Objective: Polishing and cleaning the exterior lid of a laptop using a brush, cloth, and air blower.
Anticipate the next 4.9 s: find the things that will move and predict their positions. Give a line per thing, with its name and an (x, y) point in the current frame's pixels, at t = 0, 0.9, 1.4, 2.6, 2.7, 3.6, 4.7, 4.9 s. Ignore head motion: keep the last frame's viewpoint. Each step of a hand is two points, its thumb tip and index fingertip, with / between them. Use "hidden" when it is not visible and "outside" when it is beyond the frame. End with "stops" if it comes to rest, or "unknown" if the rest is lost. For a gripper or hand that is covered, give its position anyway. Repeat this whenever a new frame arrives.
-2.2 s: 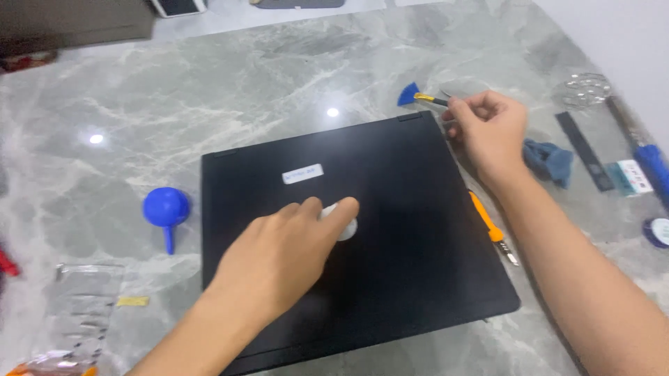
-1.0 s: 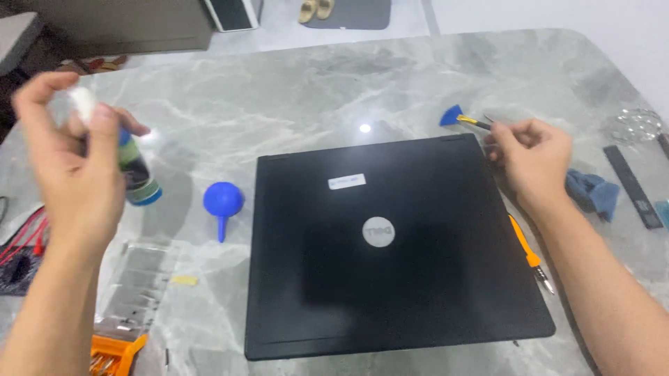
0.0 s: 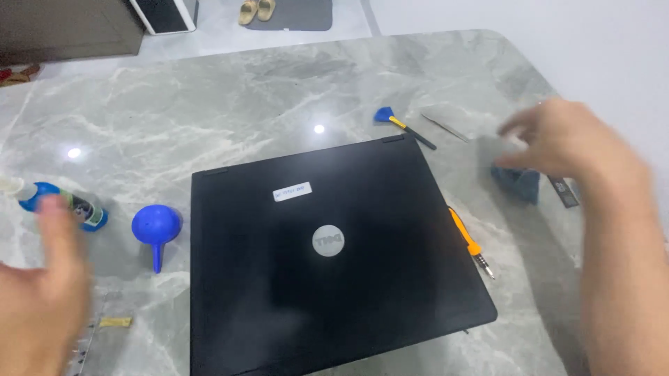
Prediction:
small blue-grey cloth: (516, 182) (400, 179) (325, 247) (335, 231) (318, 248) (352, 218) (348, 215) (336, 262)
right hand: (499, 163)/(503, 132) (399, 199)/(386, 177) (342, 256)/(326, 241) (349, 238)/(330, 233) (345, 254)/(321, 246) (349, 228)/(342, 225) (356, 226)/(340, 222) (349, 245)/(337, 248)

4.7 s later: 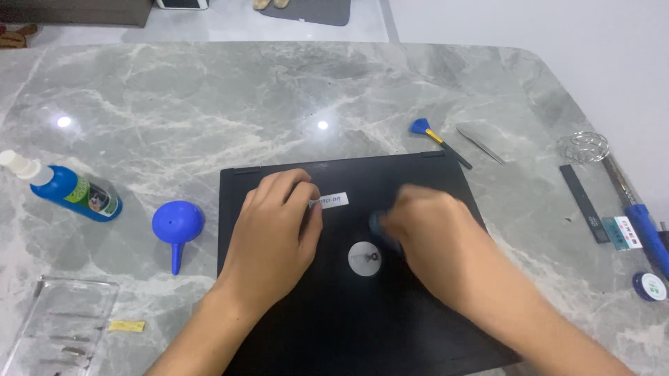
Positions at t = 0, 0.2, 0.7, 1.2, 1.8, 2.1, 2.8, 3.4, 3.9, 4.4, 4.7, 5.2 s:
small blue-grey cloth: (382, 229) (365, 276) (366, 223) (356, 284) (338, 211) (382, 226) (333, 319) (393, 256) (391, 268) (352, 338) (317, 195) (370, 187)
left hand: (319, 207)/(315, 200) (318, 206)/(315, 196) (320, 205)/(316, 197) (316, 200)/(314, 195) (294, 182)/(298, 176) (289, 178)/(293, 170) (284, 174)/(290, 169) (286, 173)/(295, 170) (259, 158)/(274, 157) (247, 154)/(259, 153) stops
right hand: (393, 242)/(375, 236) (385, 262)/(371, 264) (383, 245)/(367, 241) (388, 271)/(357, 266) (361, 245)/(343, 234) (383, 244)/(370, 232) (369, 311)/(343, 300) (409, 266)/(388, 253) (414, 282)/(388, 266) (382, 348)/(360, 332) (346, 216)/(329, 213) (388, 196)/(373, 193)

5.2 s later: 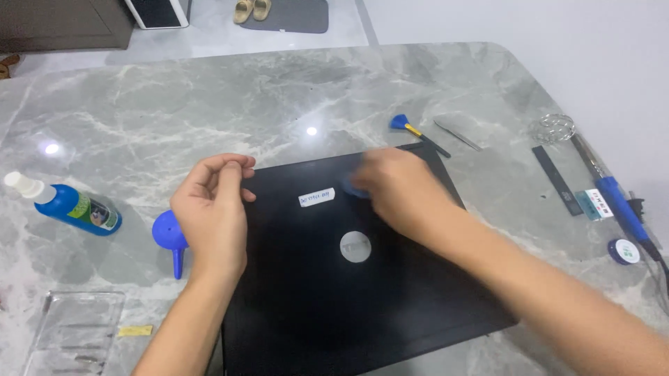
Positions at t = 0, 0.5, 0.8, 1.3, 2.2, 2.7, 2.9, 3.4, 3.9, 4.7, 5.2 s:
small blue-grey cloth: (354, 185) (385, 230) (269, 229) (324, 165) (326, 352) (468, 183) (479, 169) stops
blue rubber bulb air blower: (171, 231) (171, 231) (171, 231) (171, 231) (171, 231) (171, 231) (171, 231) (171, 231) (181, 228) (263, 191) (272, 193)
left hand: (233, 163)/(245, 159) (233, 163)/(246, 159) (230, 162)/(242, 158) (233, 163)/(245, 160) (231, 165)/(243, 161) (236, 167)/(247, 162) (219, 160)/(226, 152) (89, 184)/outside (191, 237)/(187, 198) (274, 190)/(278, 165) (285, 192)/(289, 172)
right hand: (372, 192)/(358, 191) (408, 235)/(382, 228) (310, 241)/(291, 238) (337, 176)/(325, 176) (348, 327)/(325, 327) (476, 172)/(462, 162) (490, 165)/(481, 154) (478, 169)/(487, 151) (479, 167)/(493, 146) (476, 167)/(486, 154) (475, 168)/(485, 155)

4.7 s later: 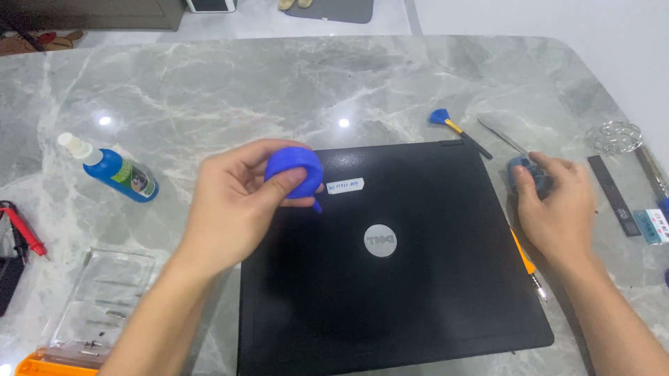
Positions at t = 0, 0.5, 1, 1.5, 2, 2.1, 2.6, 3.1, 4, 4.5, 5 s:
blue rubber bulb air blower: (294, 172) (302, 176) (299, 171) (298, 178) (313, 186) (310, 194) (301, 179) (303, 183) (304, 180) (309, 196) (313, 189)
left hand: (303, 174)/(309, 149) (314, 177)/(320, 157) (315, 178)/(313, 161) (319, 184)/(315, 175) (329, 203)/(329, 177) (328, 201)/(327, 182) (322, 192)/(315, 170) (323, 194)/(312, 177) (323, 195)/(309, 166) (334, 205)/(323, 182) (333, 202)/(318, 174)

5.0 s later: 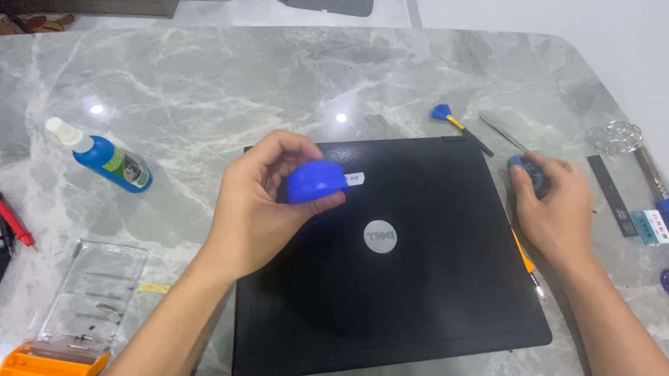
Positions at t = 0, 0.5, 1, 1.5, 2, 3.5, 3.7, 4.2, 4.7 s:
blue rubber bulb air blower: (317, 182) (321, 190) (339, 219) (356, 230) (355, 225) (330, 191) (336, 181) (317, 160) (305, 156)
left hand: (336, 197)/(321, 167) (341, 207)/(331, 179) (361, 238)/(353, 216) (375, 249)/(357, 222) (376, 249)/(360, 221) (327, 171)/(338, 165) (337, 203)/(341, 163) (319, 178)/(316, 146) (313, 169)/(307, 151)

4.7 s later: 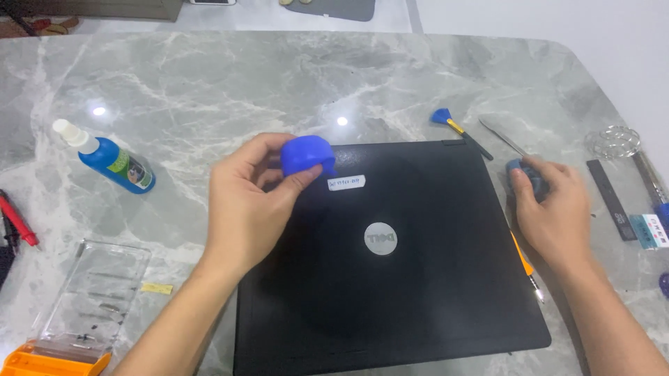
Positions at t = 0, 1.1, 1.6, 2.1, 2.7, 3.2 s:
blue rubber bulb air blower: (307, 157) (317, 166) (319, 171) (263, 136) (300, 168) (277, 160)
left hand: (315, 169)/(309, 151) (325, 177)/(319, 156) (326, 177)/(319, 153) (276, 136)/(269, 112) (311, 170)/(307, 141) (295, 159)/(290, 143)
right hand: (516, 174)/(525, 159) (516, 175)/(525, 161) (516, 174)/(526, 160) (517, 174)/(527, 159) (526, 168)/(533, 154) (555, 156)/(558, 144)

